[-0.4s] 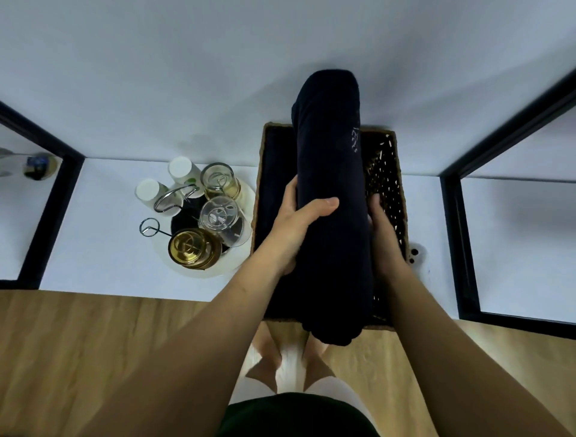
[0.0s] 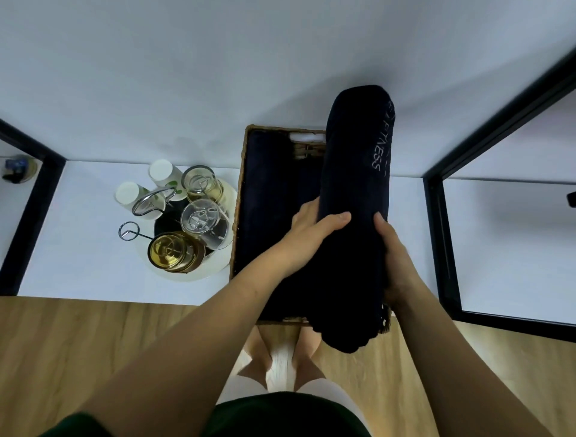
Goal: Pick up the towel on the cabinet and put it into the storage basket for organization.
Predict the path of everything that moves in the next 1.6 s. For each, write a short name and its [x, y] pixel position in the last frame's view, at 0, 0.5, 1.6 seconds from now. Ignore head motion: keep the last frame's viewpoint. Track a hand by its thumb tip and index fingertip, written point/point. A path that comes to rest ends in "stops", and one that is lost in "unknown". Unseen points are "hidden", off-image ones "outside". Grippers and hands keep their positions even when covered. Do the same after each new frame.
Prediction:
rolled navy towel with white lettering: [354, 219] [313, 224] [312, 225]
left hand: [354, 217]/[346, 193] [286, 249]/[276, 212] [300, 269]/[296, 226]
right hand: [372, 217]/[347, 216] [302, 219]/[325, 206] [297, 300]/[309, 247]

